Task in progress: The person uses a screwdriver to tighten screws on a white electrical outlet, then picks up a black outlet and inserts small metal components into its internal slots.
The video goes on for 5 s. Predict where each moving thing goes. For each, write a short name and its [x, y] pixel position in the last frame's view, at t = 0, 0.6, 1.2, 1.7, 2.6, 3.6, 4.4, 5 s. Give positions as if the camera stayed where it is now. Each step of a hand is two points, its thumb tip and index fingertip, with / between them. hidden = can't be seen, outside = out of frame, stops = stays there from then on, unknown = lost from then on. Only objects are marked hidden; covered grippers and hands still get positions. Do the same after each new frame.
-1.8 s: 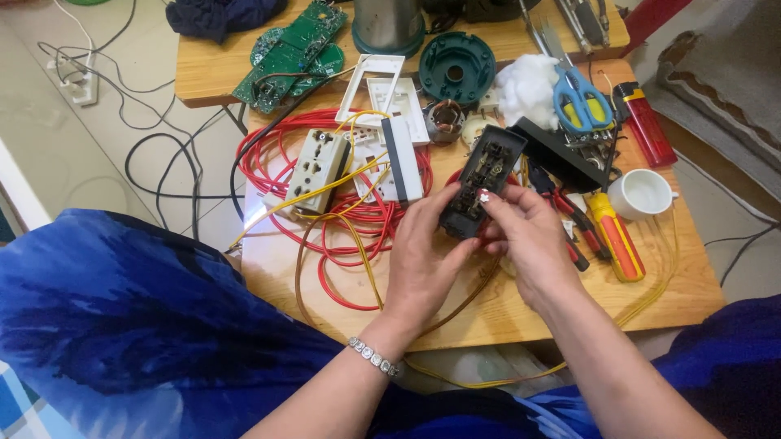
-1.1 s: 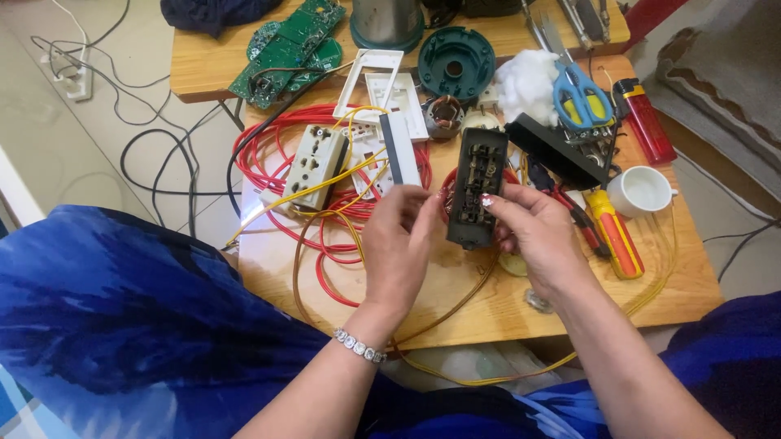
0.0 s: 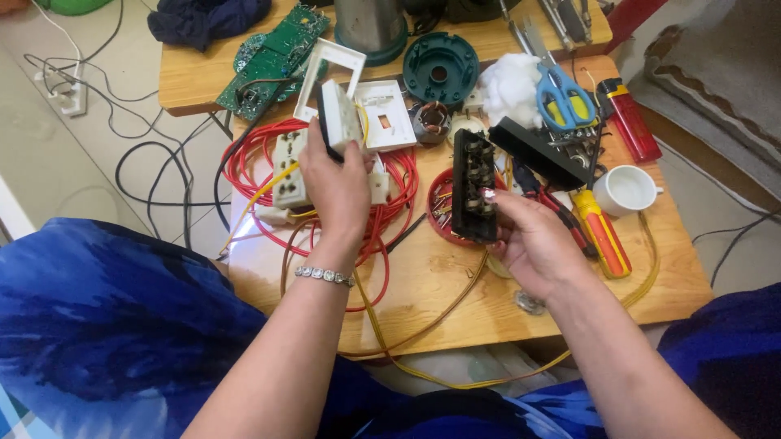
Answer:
black outlet base with metal contacts: [473, 185] [470, 177] [456, 181] [435, 196] [421, 189] [402, 225] [407, 228] [407, 222]
left hand: [351, 146]/[314, 121] [376, 159]/[353, 119] [372, 153]/[360, 120] [441, 179]/[432, 158] [416, 172]/[409, 162] [400, 208]/[393, 200] [409, 212]/[400, 207] [405, 204]/[398, 200]
right hand: [482, 199]/[479, 189] [475, 194]/[470, 180] [460, 189]/[458, 176] [447, 203]/[449, 183] [468, 185]/[452, 177] [500, 229]/[494, 215] [458, 229]/[455, 223] [459, 213]/[456, 203]

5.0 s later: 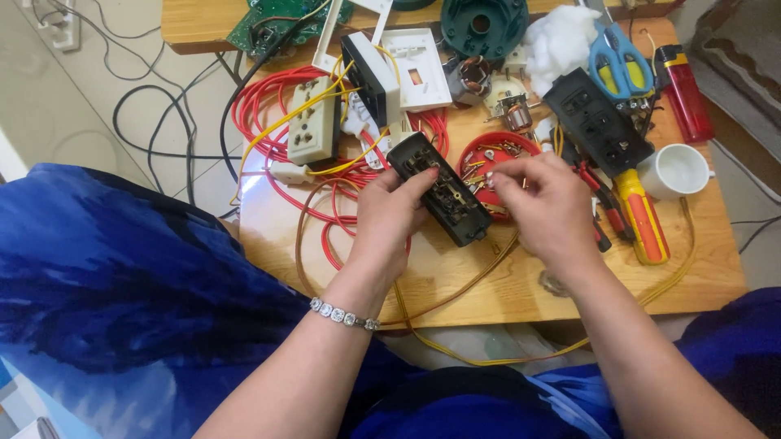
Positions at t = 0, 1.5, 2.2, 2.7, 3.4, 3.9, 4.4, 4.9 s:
black outlet base with metal contacts: [438, 189] [451, 192] [455, 191] [455, 190] [454, 188] [453, 189] [454, 186] [464, 182]
small brass contact strip: [487, 183] [468, 198] [475, 190] [471, 199] [497, 165] [489, 174] [475, 184] [488, 171]
left hand: [439, 169]/[428, 164] [454, 173]/[442, 164] [456, 173]/[445, 166] [460, 171]/[447, 166] [460, 171]/[447, 164] [459, 171]/[448, 164] [462, 167]/[448, 161] [452, 161]/[456, 157]
right hand: [495, 183]/[493, 172] [478, 202]/[472, 188] [487, 196]/[481, 182] [482, 199]/[473, 191] [506, 167]/[490, 148] [502, 180]/[493, 164] [479, 189]/[486, 171] [492, 177]/[500, 164]

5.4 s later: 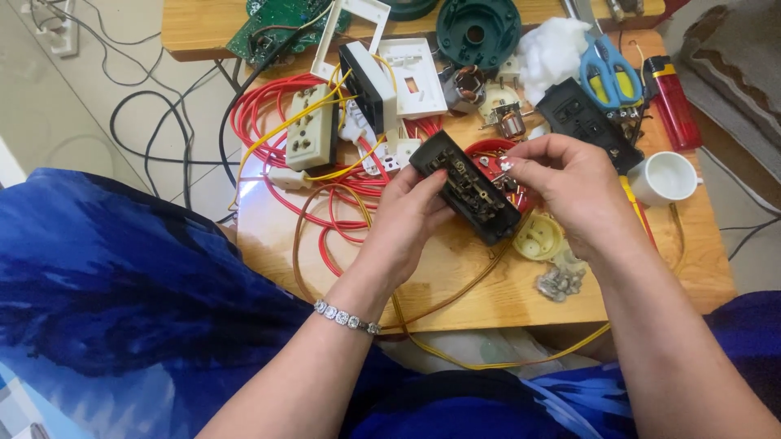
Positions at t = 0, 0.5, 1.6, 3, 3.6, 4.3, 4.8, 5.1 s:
black outlet base with metal contacts: [465, 188] [441, 187] [455, 196] [442, 174] [447, 173] [449, 174] [448, 169] [446, 167]
small brass contact strip: [499, 161] [498, 176] [467, 167] [490, 184] [464, 188] stops
left hand: [448, 172]/[451, 155] [425, 162]/[430, 155] [446, 164]/[445, 149] [420, 160]/[427, 147] [426, 159]/[434, 149] [426, 161]/[437, 153] [426, 159]/[436, 149] [427, 157]/[436, 145]
right hand: [503, 168]/[508, 157] [518, 174]/[515, 163] [484, 167]/[479, 139] [503, 187]/[506, 172] [480, 199]/[480, 185] [476, 202]/[483, 173] [486, 198]/[488, 175] [487, 200]/[483, 180]

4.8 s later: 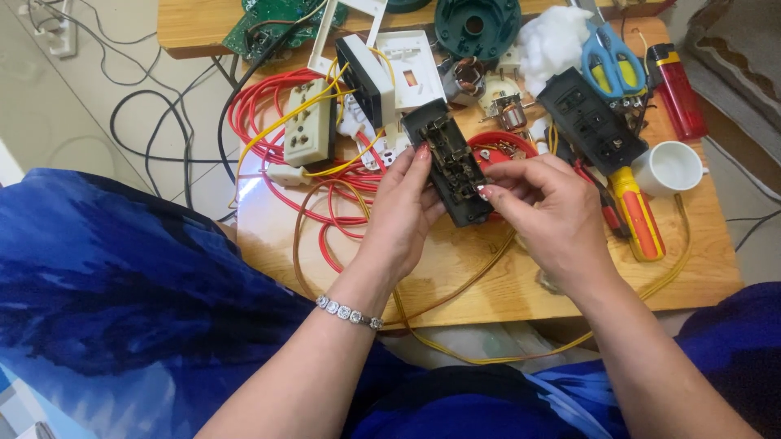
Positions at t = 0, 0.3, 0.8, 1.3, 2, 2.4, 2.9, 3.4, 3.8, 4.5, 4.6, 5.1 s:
black outlet base with metal contacts: [448, 162] [446, 161] [449, 160] [433, 167] [428, 169] [430, 166] [434, 164] [434, 167] [434, 168] [435, 164] [435, 165] [434, 176]
small brass contact strip: [472, 183] [470, 183] [470, 184] [461, 191] [459, 191] hidden hidden hidden hidden hidden hidden hidden
left hand: [426, 152]/[436, 142] [427, 150]/[436, 138] [430, 150]/[439, 137] [459, 148]/[442, 146] [433, 148]/[423, 149] [433, 145]/[423, 146] [441, 146]/[431, 146] [439, 149]/[429, 148] [439, 150]/[430, 149] [440, 144]/[433, 146] [440, 147]/[433, 147] [432, 149]/[427, 153]
right hand: [487, 191]/[488, 167] [488, 193]/[483, 173] [485, 192]/[480, 174] [474, 202]/[465, 184] [473, 200]/[472, 171] [467, 194]/[482, 161] [463, 187]/[475, 168] [458, 188]/[469, 175] [462, 190]/[470, 177] [460, 182]/[468, 169] [461, 182]/[469, 171] [493, 167]/[468, 184]

